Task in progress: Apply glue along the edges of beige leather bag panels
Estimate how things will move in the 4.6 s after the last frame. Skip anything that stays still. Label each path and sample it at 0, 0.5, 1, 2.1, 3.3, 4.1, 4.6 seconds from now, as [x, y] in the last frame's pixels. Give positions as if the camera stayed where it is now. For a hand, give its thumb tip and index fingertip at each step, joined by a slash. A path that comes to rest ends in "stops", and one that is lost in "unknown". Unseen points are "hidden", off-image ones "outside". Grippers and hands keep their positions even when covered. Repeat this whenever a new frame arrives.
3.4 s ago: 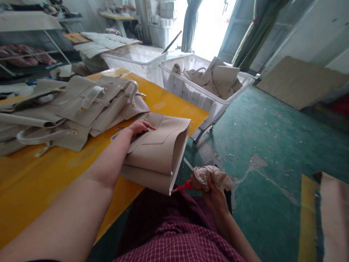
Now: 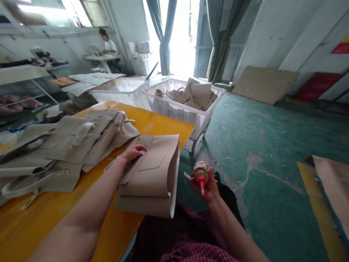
beige leather bag body: [149, 173] [152, 148] [151, 166] stops
cloth-wrapped glue bottle with red nozzle: [201, 173] [218, 173] [218, 166] [212, 155] [210, 156] [212, 172] [215, 178]
left hand: [142, 155]/[146, 152] [134, 132]/[140, 124] [132, 168]/[130, 162] [131, 167]/[134, 163] stops
right hand: [210, 166]/[201, 168] [227, 166]/[220, 163] [222, 163]/[218, 159] [213, 151]/[213, 148] [209, 153]/[212, 150] [211, 168]/[212, 166] [213, 171]/[214, 170]

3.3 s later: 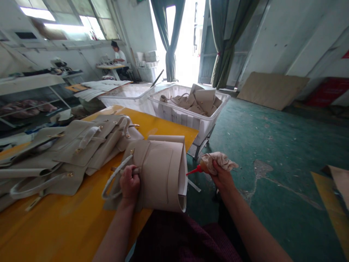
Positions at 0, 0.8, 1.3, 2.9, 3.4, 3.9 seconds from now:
cloth-wrapped glue bottle with red nozzle: [213, 164] [216, 181] [219, 187] [223, 189] [220, 190] [218, 191]
right hand: [212, 160]/[216, 157] [215, 177]/[215, 174] [217, 180]/[217, 179] [218, 192]/[228, 181] unknown

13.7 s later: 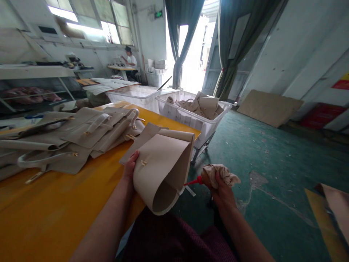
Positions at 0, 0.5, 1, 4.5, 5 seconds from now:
cloth-wrapped glue bottle with red nozzle: [216, 176] [217, 182] [215, 191] [210, 211] [210, 210]
right hand: [215, 171]/[216, 169] [217, 176]/[217, 175] [214, 180]/[215, 183] [205, 206]/[214, 209] [210, 205]/[212, 204]

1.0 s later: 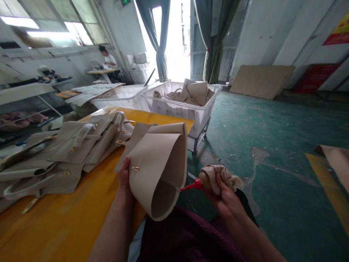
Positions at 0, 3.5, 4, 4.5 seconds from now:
cloth-wrapped glue bottle with red nozzle: [215, 179] [210, 202] [211, 201] [225, 178]
right hand: [212, 169]/[214, 171] [204, 199]/[214, 199] [209, 196]/[212, 193] [224, 171]/[224, 168]

